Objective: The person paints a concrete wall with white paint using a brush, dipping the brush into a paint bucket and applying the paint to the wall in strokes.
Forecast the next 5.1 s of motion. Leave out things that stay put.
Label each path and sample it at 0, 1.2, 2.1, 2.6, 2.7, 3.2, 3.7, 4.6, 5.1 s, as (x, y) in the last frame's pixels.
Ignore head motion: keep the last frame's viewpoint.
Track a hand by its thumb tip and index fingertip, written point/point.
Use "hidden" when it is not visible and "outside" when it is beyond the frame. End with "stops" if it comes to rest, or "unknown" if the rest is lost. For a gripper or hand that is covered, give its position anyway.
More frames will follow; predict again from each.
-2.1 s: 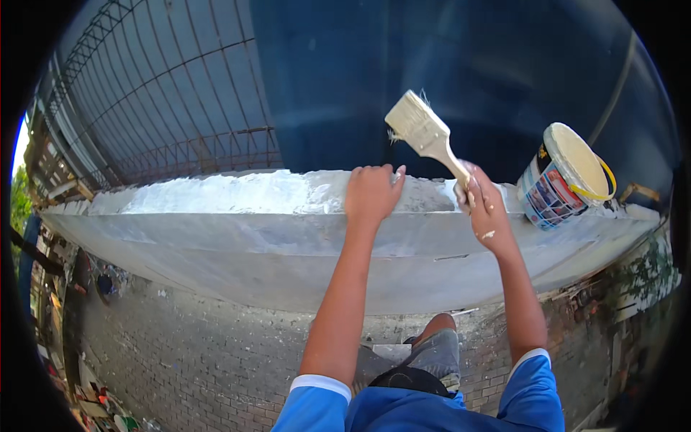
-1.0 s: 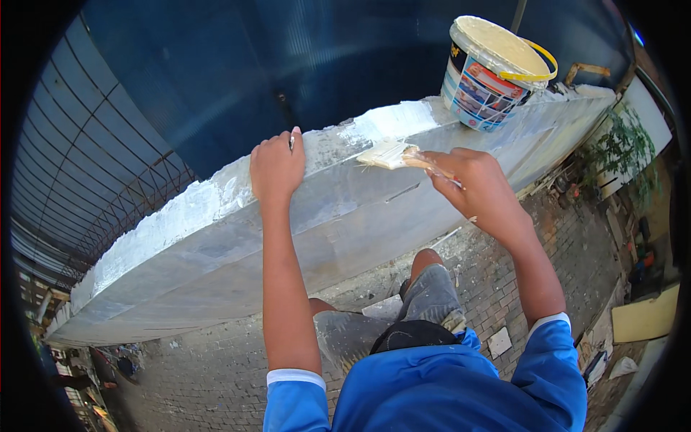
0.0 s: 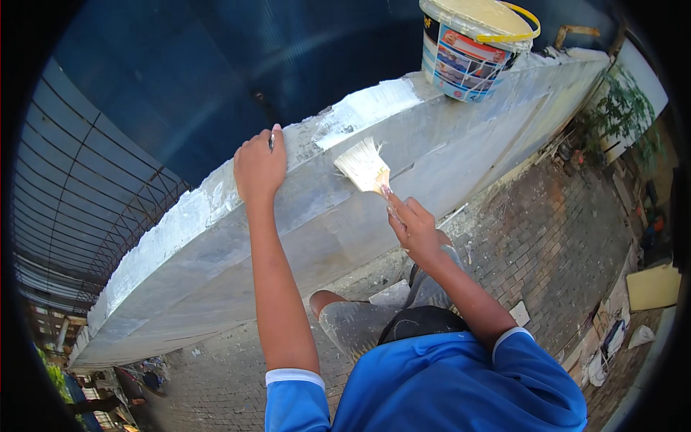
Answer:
wooden-handled paintbrush: (375, 177) (386, 93) (405, 123) (367, 139) (370, 153) (362, 191) (348, 220) (364, 234) (337, 196)
right hand: (392, 214)/(389, 189) (404, 115)/(398, 92) (422, 156)/(420, 131) (381, 182)/(379, 150) (387, 199)/(385, 168) (373, 229)/(369, 224) (358, 234)/(359, 246) (374, 247)/(376, 258) (349, 218)/(349, 236)

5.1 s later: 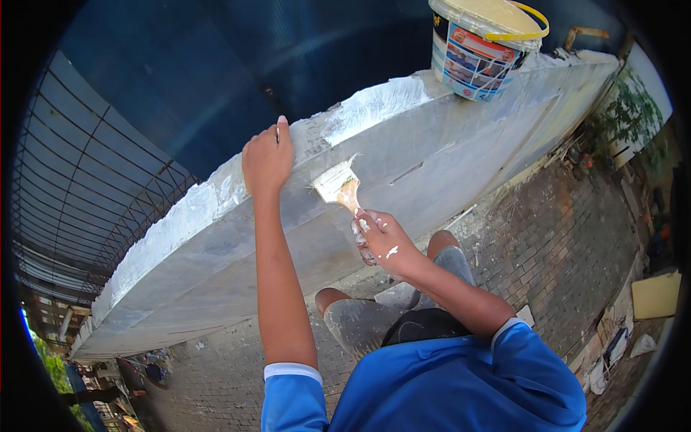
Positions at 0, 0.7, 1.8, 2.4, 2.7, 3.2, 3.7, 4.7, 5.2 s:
wooden-handled paintbrush: (345, 193) (359, 218) (342, 192) (370, 241) (354, 222) (358, 208) (337, 188) (359, 225) (380, 225)
right hand: (356, 215)/(356, 234) (364, 230)/(363, 245) (359, 214)/(356, 236) (377, 249)/(379, 264) (368, 237)/(368, 258) (367, 223)/(368, 238) (352, 209)/(354, 228) (372, 237)/(373, 250) (394, 238)/(397, 252)

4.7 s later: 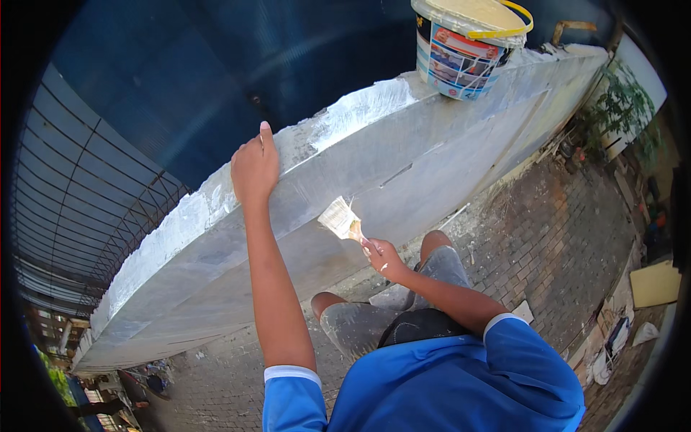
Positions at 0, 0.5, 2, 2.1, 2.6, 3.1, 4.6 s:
wooden-handled paintbrush: (350, 228) (371, 228) hidden hidden (470, 12) outside (394, 107)
right hand: (363, 240)/(364, 253) (384, 240)/(388, 253) (465, 32)/(464, 32) (465, 32)/(464, 33) (468, 3)/(481, 15) outside (425, 131)/(415, 109)

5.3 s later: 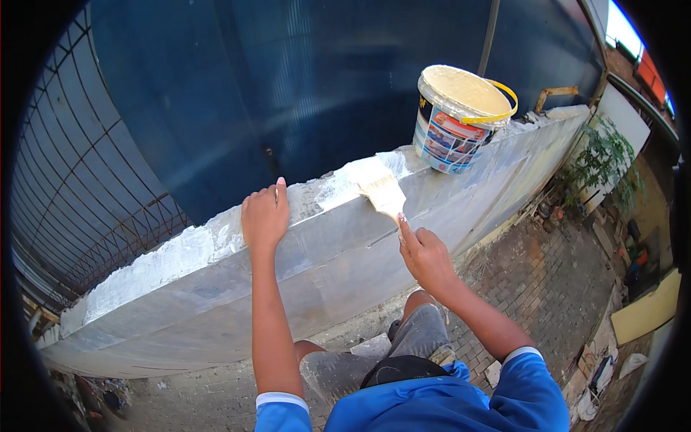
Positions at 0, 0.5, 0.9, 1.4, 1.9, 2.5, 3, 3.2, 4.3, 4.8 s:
wooden-handled paintbrush: (389, 200) (408, 213) (414, 182) (415, 208) (434, 210) (393, 204) (424, 219) (439, 222) (425, 222) (397, 246)
right hand: (405, 243)/(402, 217) (427, 250)/(426, 224) (434, 205)/(423, 203) (432, 233)/(418, 234) (444, 243)/(443, 233) (403, 240)/(410, 218) (444, 247)/(437, 239) (453, 252)/(448, 245) (426, 247)/(432, 230) (416, 271)/(409, 261)

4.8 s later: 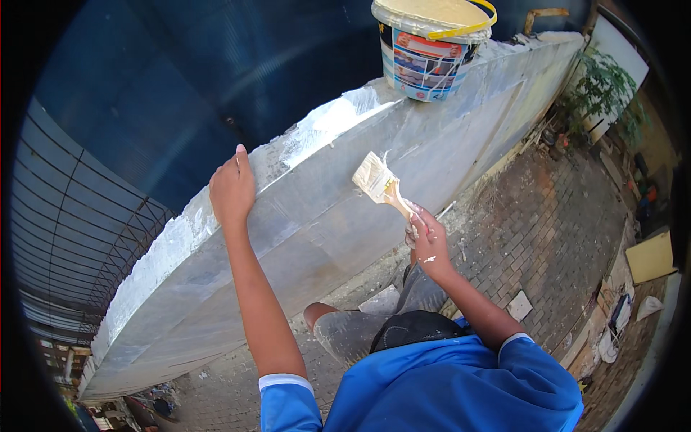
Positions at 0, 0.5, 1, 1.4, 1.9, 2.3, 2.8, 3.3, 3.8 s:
wooden-handled paintbrush: (387, 190) (356, 163) (364, 158) (371, 125) (435, 175) (418, 141) (422, 137) (412, 147) (400, 145)
right hand: (411, 215)/(403, 205) (379, 183)/(366, 180) (392, 175)/(377, 176) (405, 157)/(390, 159) (452, 199)/(444, 192) (423, 169)/(427, 156) (430, 172)/(434, 155) (424, 178)/(425, 164) (413, 165)/(405, 173)

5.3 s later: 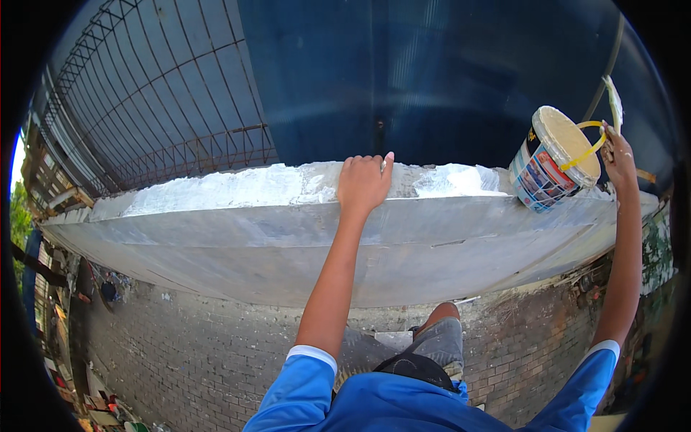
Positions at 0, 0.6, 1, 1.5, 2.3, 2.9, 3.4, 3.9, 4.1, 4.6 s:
wooden-handled paintbrush: (617, 113) (637, 92) (634, 108) (628, 106) (623, 107) (638, 134) hidden hidden hidden (252, 16)
paint bucket with yellow handle: (552, 161) (593, 166) (598, 170) (596, 172) (569, 186) (582, 250) (533, 151) (334, 91) (307, 108) (267, 150)
right hand: (607, 124)/(601, 125) (621, 100)/(623, 104) (618, 117)/(623, 123) (615, 118)/(617, 122) (610, 130)/(611, 133) (628, 171)/(634, 176) unknown

